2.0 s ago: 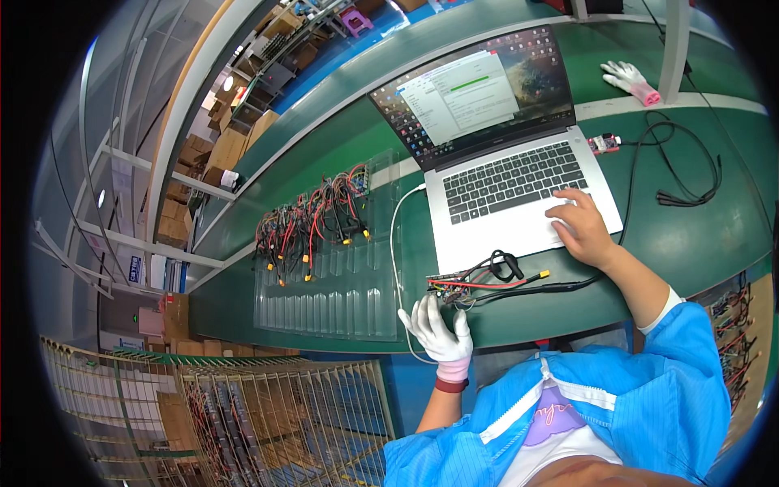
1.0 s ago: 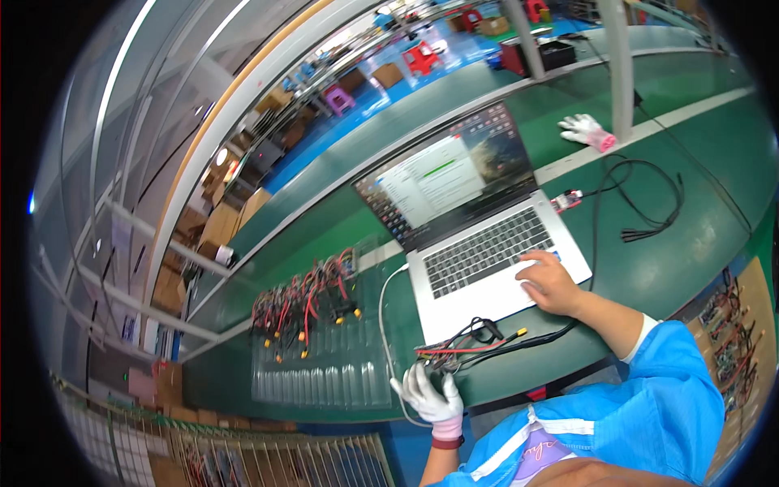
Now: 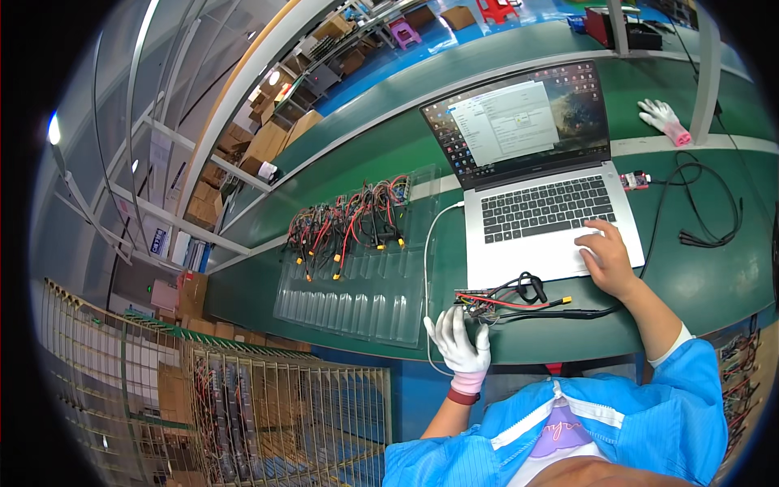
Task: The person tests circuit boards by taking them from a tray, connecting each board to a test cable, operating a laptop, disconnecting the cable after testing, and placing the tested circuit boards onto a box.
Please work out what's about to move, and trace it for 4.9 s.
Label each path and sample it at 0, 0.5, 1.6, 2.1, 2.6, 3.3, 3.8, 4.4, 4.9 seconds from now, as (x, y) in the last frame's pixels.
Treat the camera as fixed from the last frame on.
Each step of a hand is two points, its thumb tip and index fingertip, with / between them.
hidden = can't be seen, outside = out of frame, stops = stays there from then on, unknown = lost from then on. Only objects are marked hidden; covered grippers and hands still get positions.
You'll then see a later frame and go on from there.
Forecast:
right hand: (585, 254)/(581, 244) (584, 253)/(580, 244) (630, 211)/(619, 194) (618, 216)/(604, 203) (585, 271)/(575, 257) (597, 258)/(582, 244) (596, 258)/(584, 245) (590, 264)/(573, 245) (591, 255)/(586, 245)

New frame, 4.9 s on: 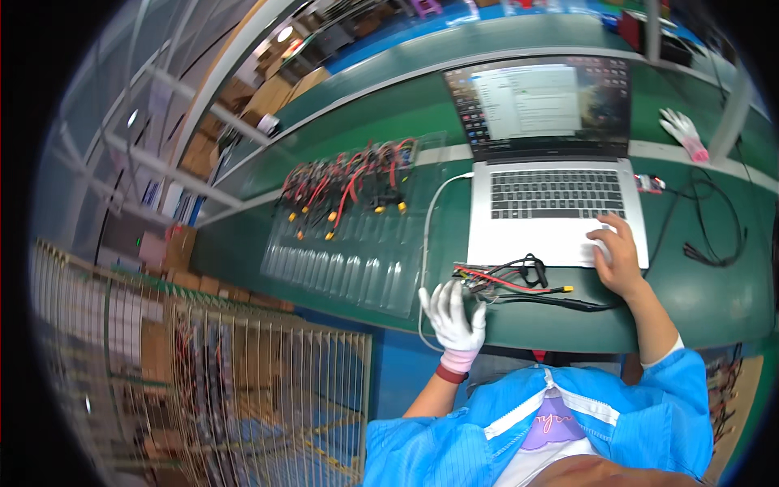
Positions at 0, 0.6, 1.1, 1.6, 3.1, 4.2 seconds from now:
right hand: (598, 249)/(594, 238) (602, 239)/(598, 237) (613, 226)/(605, 222) (613, 226)/(605, 218) (607, 240)/(600, 233) (609, 247)/(607, 232)

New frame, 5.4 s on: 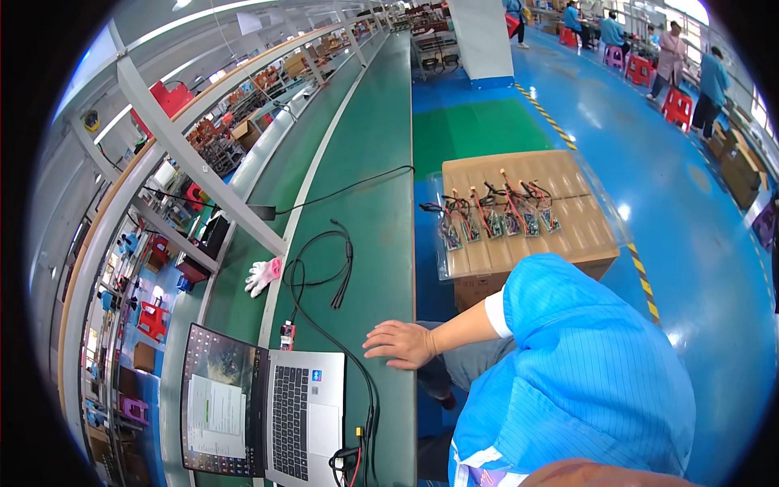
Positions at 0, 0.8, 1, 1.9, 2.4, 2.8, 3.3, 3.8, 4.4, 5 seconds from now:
circuit board with red and black wires: (351, 469) (351, 469) (351, 469) (351, 469) (351, 469) (351, 469) (351, 469) (351, 469) outside outside
black test cable: (319, 328) (319, 328) (319, 328) (319, 328) (319, 328) (319, 328) (319, 328) (319, 328) (311, 319) (312, 302)
left hand: outside outside outside (360, 471)/outside (358, 463)/(331, 480) (358, 471)/(332, 486) outside outside (382, 427)/(368, 426) (371, 431)/(360, 430)
right hand: (389, 363)/(367, 354) (387, 369)/(369, 364) (388, 368)/(371, 365) (396, 372)/(380, 373) (404, 378)/(389, 383) (402, 375)/(387, 380) (380, 371)/(356, 373) (383, 388)/(358, 392) (383, 404)/(375, 401) (369, 375)/(364, 370)

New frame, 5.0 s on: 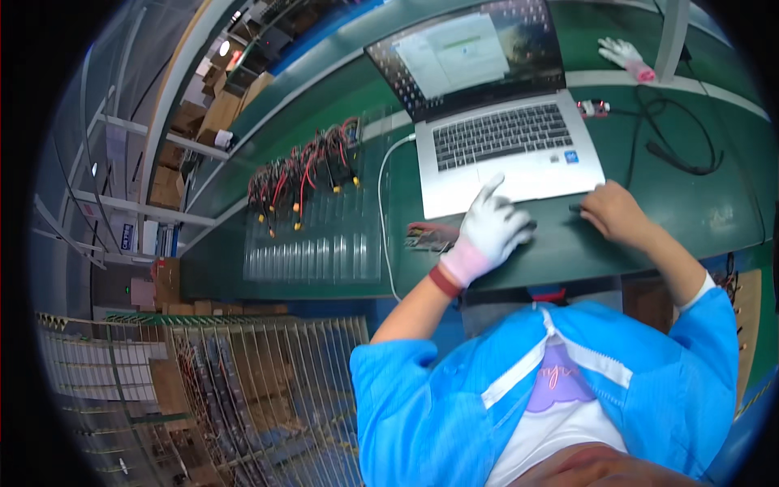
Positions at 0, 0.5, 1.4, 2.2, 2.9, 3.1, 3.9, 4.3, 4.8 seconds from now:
circuit board with red and black wires: (436, 236) (463, 239) (717, 290) (691, 421) (719, 308) hidden hidden hidden hidden
circuit board with red and black wires: (349, 138) (349, 138) (349, 138) (349, 138) (349, 138) (349, 138) (355, 134) (295, 125) (417, 212)
left hand: (528, 235)/(527, 223) (407, 268)/(378, 245) (420, 253)/(402, 222) (479, 255)/(466, 220) (326, 248)/(299, 238) (275, 242)/(253, 242) (344, 144)/(339, 150) (283, 137)/(294, 144) (404, 226)/(420, 223)
right hand: (585, 218)/(588, 211) (492, 253)/(476, 208) (720, 308)/(720, 299) (701, 423)/(699, 424) (688, 314)/(685, 303) (616, 293)/(607, 280) (556, 284)/(545, 272) (550, 270)/(536, 256) (448, 246)/(432, 236)

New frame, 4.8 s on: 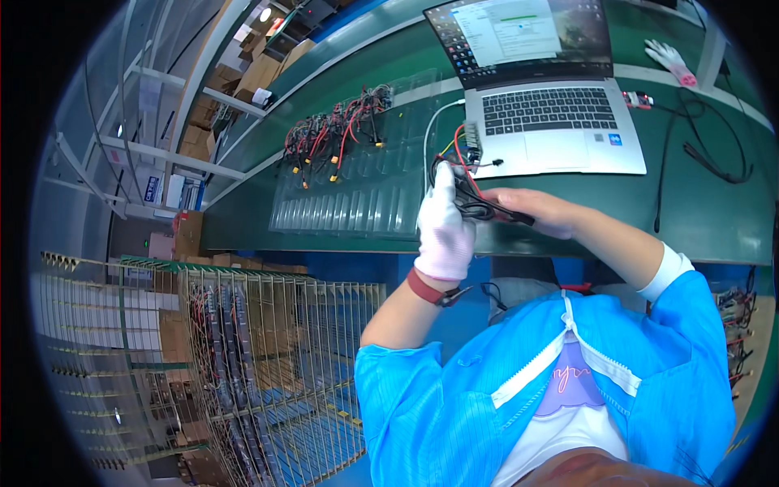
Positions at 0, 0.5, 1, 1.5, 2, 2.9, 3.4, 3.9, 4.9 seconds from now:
circuit board with red and black wires: (467, 164) (511, 165) (516, 156) (531, 159) (542, 162) (542, 166) (543, 166) (540, 167) (530, 173)
left hand: (456, 173)/(470, 174) (516, 183)/(520, 173) (559, 193)/(558, 176) (569, 198)/(565, 178) (578, 206)/(575, 197) (580, 219)/(576, 205) (582, 223)/(576, 207) (581, 224)/(582, 210) (584, 226)/(584, 215)
right hand: (496, 201)/(476, 195) (561, 186)/(548, 187) (574, 192)/(570, 177) (652, 230)/(643, 213) (615, 212)/(608, 204) (612, 220)/(606, 212) (612, 224)/(605, 218) (613, 225)/(608, 221) (609, 231)/(607, 225)

